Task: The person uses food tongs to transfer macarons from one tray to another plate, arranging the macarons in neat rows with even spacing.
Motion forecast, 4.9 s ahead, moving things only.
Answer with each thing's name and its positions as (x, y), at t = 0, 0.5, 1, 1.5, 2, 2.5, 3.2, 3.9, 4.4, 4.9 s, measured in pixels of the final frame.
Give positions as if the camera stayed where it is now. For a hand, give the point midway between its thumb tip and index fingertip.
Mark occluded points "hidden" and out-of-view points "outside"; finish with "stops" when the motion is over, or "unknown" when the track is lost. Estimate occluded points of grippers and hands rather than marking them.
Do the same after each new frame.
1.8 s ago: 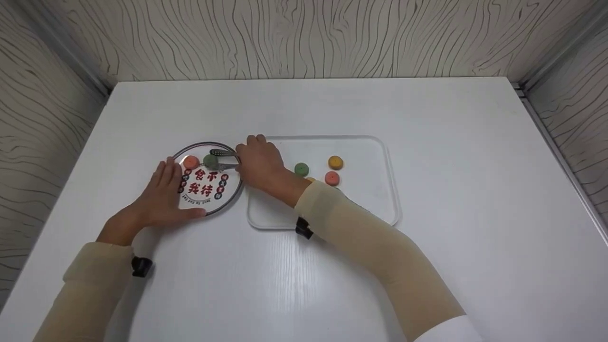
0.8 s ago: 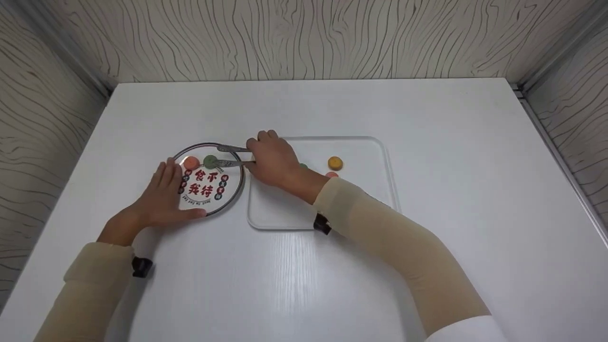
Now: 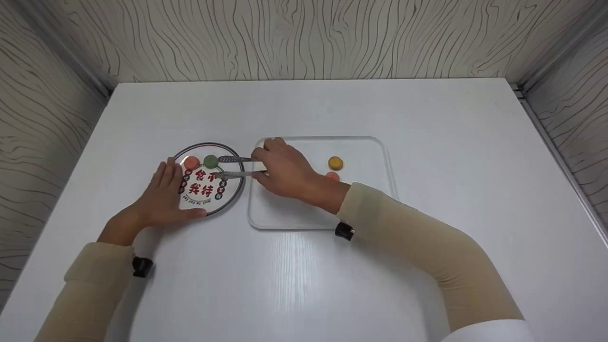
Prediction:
metal food tongs: (247, 166) (253, 171) (268, 168) (283, 169) (300, 173) (319, 175) (344, 170) (362, 165) (372, 165) (373, 167)
right hand: (261, 176) (269, 181) (283, 179) (298, 180) (315, 184) (331, 187) (354, 182) (374, 177) (383, 175) (384, 179)

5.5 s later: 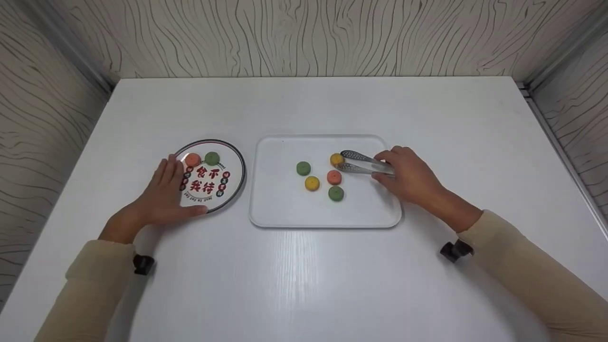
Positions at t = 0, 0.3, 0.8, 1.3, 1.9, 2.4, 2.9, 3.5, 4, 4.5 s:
metal food tongs: (371, 165) (371, 165) (370, 162) (363, 158) (345, 154) (336, 152) (330, 152) (320, 152) (308, 152) (295, 151)
yellow macaron: (336, 160) (337, 160) (336, 157) (327, 151) (309, 149) (300, 148) (295, 149) (284, 149) (273, 150) (260, 150)
right hand: (382, 177) (381, 177) (381, 174) (372, 170) (355, 166) (347, 164) (341, 165) (331, 164) (319, 164) (307, 162)

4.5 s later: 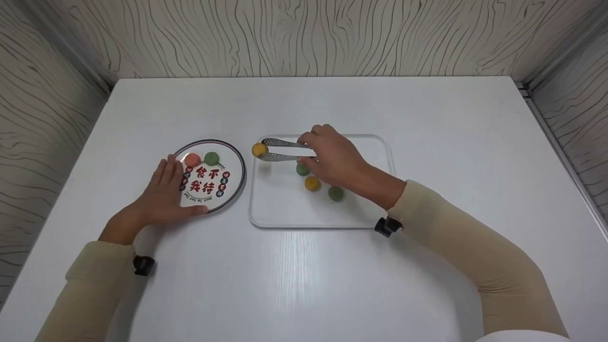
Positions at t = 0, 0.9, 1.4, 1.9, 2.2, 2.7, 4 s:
metal food tongs: (295, 151) (275, 152) (263, 153) (256, 158) (257, 158) (253, 158) (244, 157)
yellow macaron: (259, 150) (241, 152) (231, 154) (226, 160) (229, 159) (227, 160) (221, 158)
right hand: (307, 163) (288, 163) (275, 164) (268, 168) (270, 168) (268, 168) (259, 165)

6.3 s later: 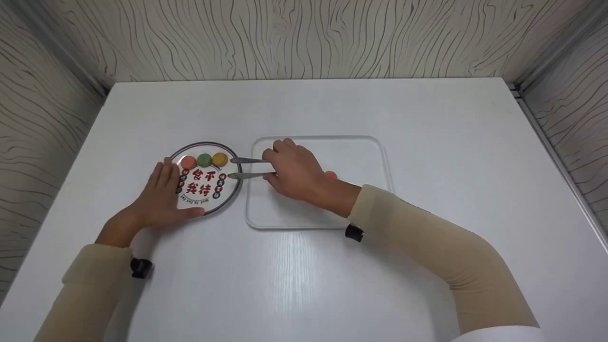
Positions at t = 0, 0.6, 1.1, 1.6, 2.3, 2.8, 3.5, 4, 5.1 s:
metal food tongs: (258, 168) (269, 166) (281, 162) (292, 159) (307, 162) (318, 168) (330, 174) (339, 179) (362, 186)
right hand: (274, 178) (284, 175) (295, 172) (305, 170) (320, 174) (329, 179) (341, 185) (349, 190) (374, 198)

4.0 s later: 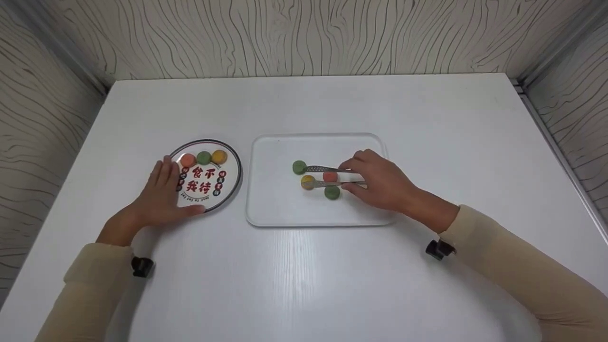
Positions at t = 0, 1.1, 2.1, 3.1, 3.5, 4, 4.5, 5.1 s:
metal food tongs: (339, 177) (363, 183) (370, 191) (365, 190) (372, 190) (371, 190) (368, 183) (360, 177)
green macaron: (332, 192) (332, 192) (332, 192) (335, 193) (335, 191) (335, 191) (331, 184) (322, 176)
right hand: (349, 188) (374, 195) (382, 202) (377, 202) (384, 202) (383, 201) (380, 196) (372, 189)

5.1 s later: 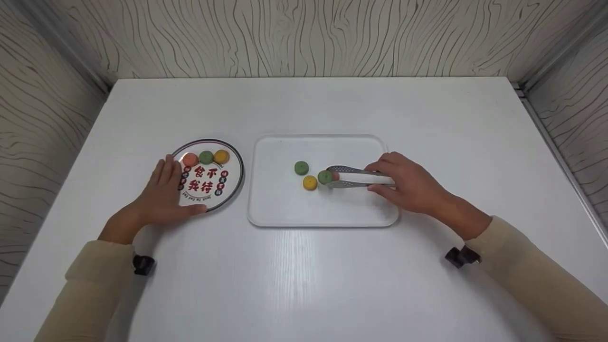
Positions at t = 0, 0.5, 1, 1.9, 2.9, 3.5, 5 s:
metal food tongs: (362, 179) (355, 172) (349, 165) (322, 160) (295, 154) (277, 153) (234, 171)
green macaron: (325, 177) (317, 170) (312, 161) (285, 156) (259, 151) (242, 150) (206, 171)
right hand: (375, 190) (366, 185) (361, 177) (334, 172) (309, 166) (291, 165) (251, 180)

